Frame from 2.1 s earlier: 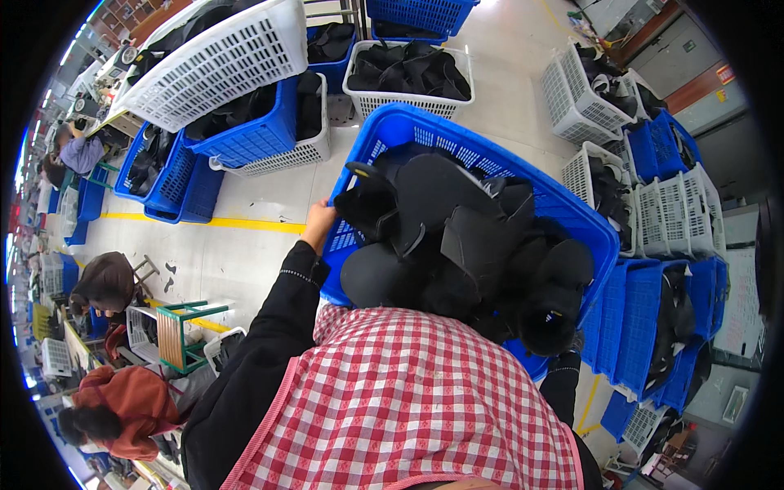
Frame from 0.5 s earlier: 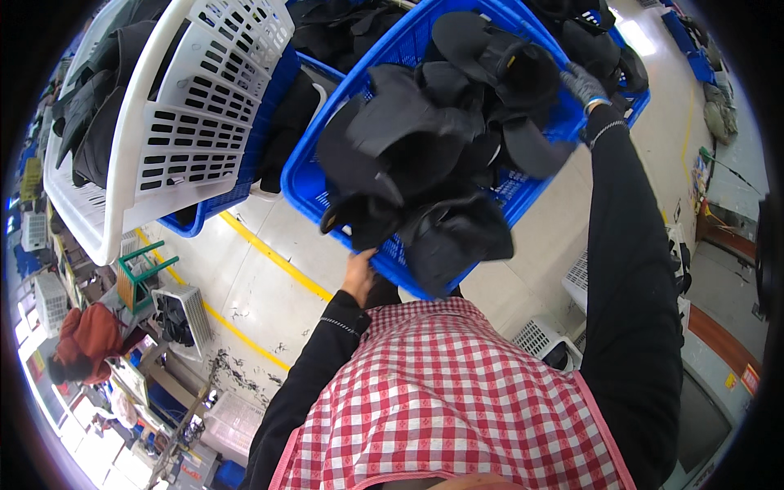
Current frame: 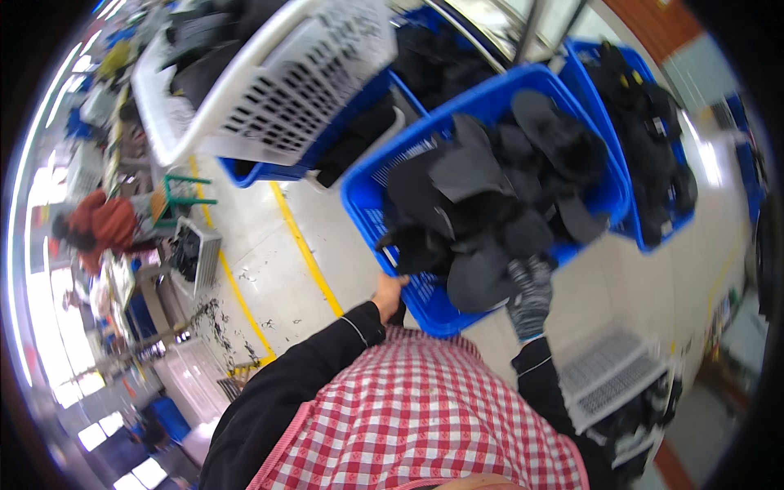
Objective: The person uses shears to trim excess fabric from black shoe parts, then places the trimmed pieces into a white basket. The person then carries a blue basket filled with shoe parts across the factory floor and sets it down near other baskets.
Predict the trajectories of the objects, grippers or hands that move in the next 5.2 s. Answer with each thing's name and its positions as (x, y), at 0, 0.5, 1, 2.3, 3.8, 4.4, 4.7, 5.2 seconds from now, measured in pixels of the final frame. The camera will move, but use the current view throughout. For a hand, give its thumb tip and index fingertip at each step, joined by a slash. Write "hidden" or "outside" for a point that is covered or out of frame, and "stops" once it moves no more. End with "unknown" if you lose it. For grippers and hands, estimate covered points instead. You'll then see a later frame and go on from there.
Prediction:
blue basket of black shoe parts: (488, 196) (487, 198) (315, 335) (315, 335) (315, 335) (315, 335) hidden hidden
left hand: (408, 276)/(406, 266) (380, 303)/(385, 302) (272, 378)/(276, 372) (297, 470)/(300, 470) (193, 463)/(195, 463) (182, 447)/(184, 446) (176, 437)/(178, 438) (128, 389)/(129, 388)
right hand: (506, 290)/(514, 266) (526, 263)/(528, 249) (331, 300)/(319, 288) (220, 427)/(222, 423) (182, 427)/(184, 424) (154, 407)/(155, 404) (148, 397)/(149, 393) (139, 378)/(141, 376)

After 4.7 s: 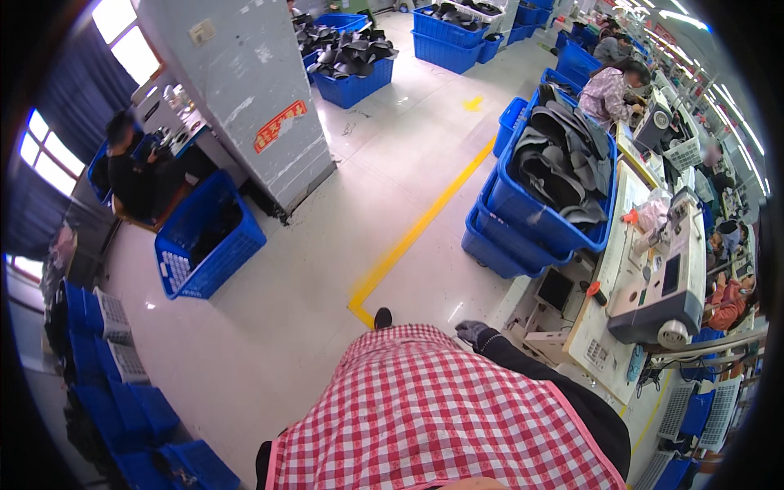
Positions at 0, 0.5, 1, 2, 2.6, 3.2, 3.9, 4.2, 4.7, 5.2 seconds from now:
left hand: (309, 414)/(309, 418) (333, 164)/(335, 165) (318, 165)/(319, 168) (415, 70)/(413, 71) (433, 51)/(432, 53) (494, 32)/(494, 33) (501, 25)/(501, 26) (512, 21)/(511, 22) (516, 26)/(516, 27) (517, 25)/(517, 26)
right hand: (456, 334)/(456, 328) (468, 266)/(469, 268) (465, 138)/(465, 139) (503, 92)/(503, 97) (514, 68)/(513, 70) (540, 74)/(541, 78) (553, 51)/(553, 53) (553, 54)/(553, 57) (568, 51)/(568, 53) (558, 41)/(556, 41)

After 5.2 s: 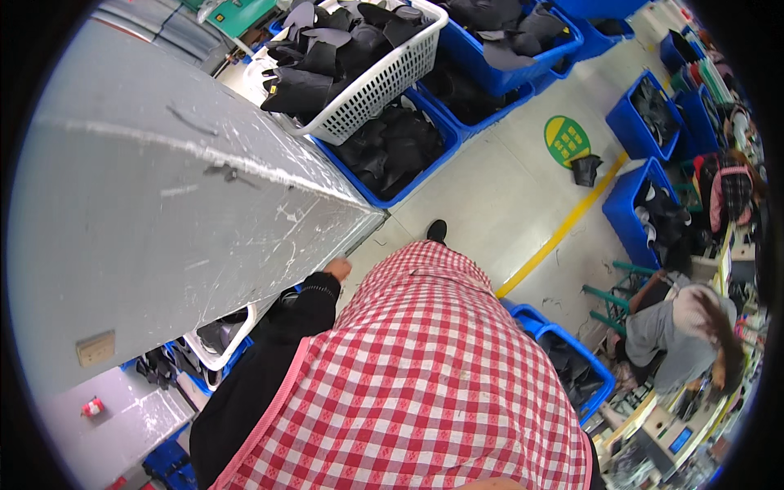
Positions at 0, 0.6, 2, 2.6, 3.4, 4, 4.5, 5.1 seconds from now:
white basket of black shoe parts: (352, 61) (352, 61) (363, 38) (380, 57) (408, 30) (384, 61) (377, 67) (418, 107)
left hand: (349, 266)/(346, 273) (383, 222)/(383, 225) (350, 107)/(351, 112) (370, 124)/(375, 127) (376, 208)/(374, 211) (298, 173)/(312, 170) (296, 152)/(315, 149) (400, 199)/(400, 193)
right hand: (507, 317)/(507, 308) (551, 255)/(546, 249) (570, 166)/(566, 166) (581, 169)/(576, 167) (472, 37)/(472, 32) (453, 29)/(454, 20) (453, 26)/(452, 17) (438, 31)/(442, 29)

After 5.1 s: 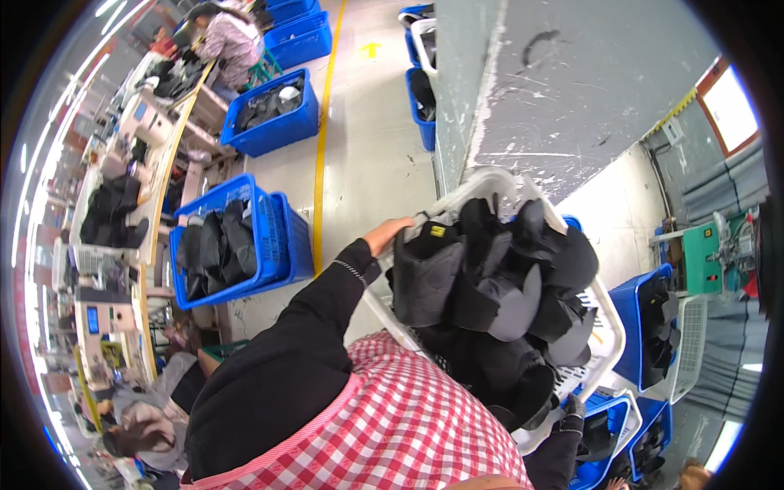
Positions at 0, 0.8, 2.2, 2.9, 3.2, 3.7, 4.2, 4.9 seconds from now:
white basket of black shoe parts: (496, 306) (370, 253) (366, 214) (357, 61) stops
blue basket of black shoe parts with yellow tags: (541, 460) (541, 460) (541, 460) (541, 460) (541, 460) (541, 460) (541, 460) (517, 469)
left hand: (412, 222)/(419, 228) (279, 203)/(290, 207) (294, 262)/(289, 250) (299, 298)/(304, 291) (298, 298)/(308, 293) (340, 306)/(350, 302) (436, 354)/(435, 349) (596, 408)/(608, 404)
right hand: (568, 394)/(568, 399) (484, 329)/(490, 332) (372, 270)/(370, 272) (338, 182)/(341, 183) (390, 309)/(396, 312) (392, 401)/(397, 398) (440, 472)/(441, 470) (398, 473)/(395, 472)

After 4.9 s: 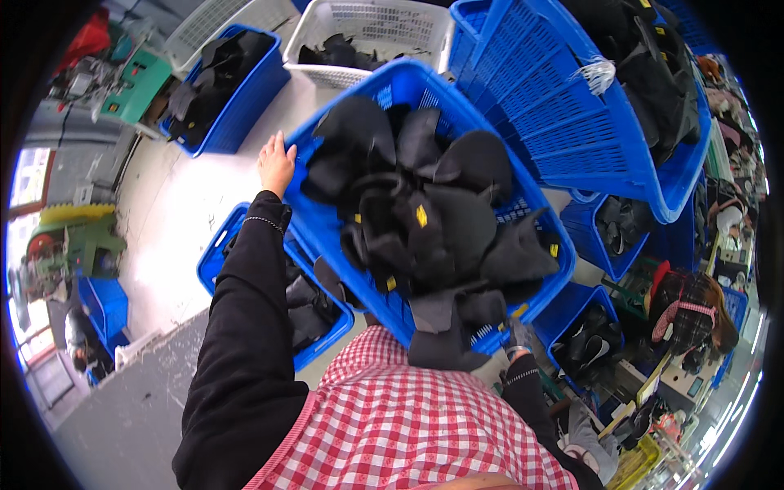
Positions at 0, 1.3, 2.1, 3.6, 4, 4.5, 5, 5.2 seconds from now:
blue basket of black shoe parts with yellow tags: (423, 214) (387, 342) (358, 455) outside outside outside (259, 486) (260, 484)
left hand: (296, 150)/(282, 136) (338, 447)/(334, 445) outside outside outside outside outside outside
right hand: (511, 316)/(510, 321) (517, 268)/(514, 251) (322, 402)/(316, 388) (235, 482)/(225, 474) (222, 484)/(215, 478) (206, 483)/(202, 480) (225, 483)/(219, 479) (231, 482)/(232, 477)

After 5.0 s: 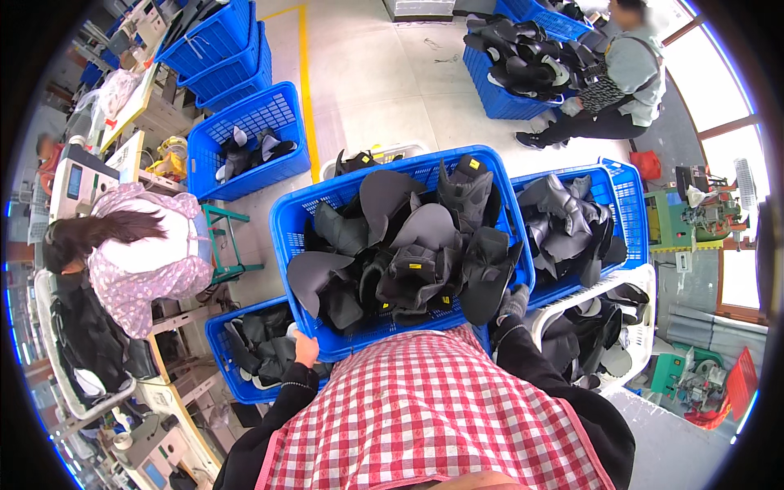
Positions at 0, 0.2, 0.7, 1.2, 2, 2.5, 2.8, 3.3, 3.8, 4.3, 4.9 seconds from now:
white basket of black shoe parts: (371, 159) (371, 159) hidden hidden hidden hidden hidden (354, 49) (337, 30) hidden hidden
blue basket of black shoe parts with yellow tags: (402, 251) (401, 248) (398, 220) (379, 106) (363, 28) (348, 4) outside outside outside outside outside
left hand: (313, 335)/(296, 326) (313, 340)/(293, 331) (298, 306)/(278, 297) (289, 181)/(273, 175) (292, 86)/(279, 84) (295, 47)/(282, 48) (287, 25)/(274, 27) (277, 2)/(266, 4) outside outside outside
right hand: (507, 290)/(518, 286) (497, 298)/(497, 303) (475, 283)/(480, 273) (469, 130)/(460, 136) (438, 36)/(430, 43) (419, 8)/(411, 15) outside outside outside outside outside

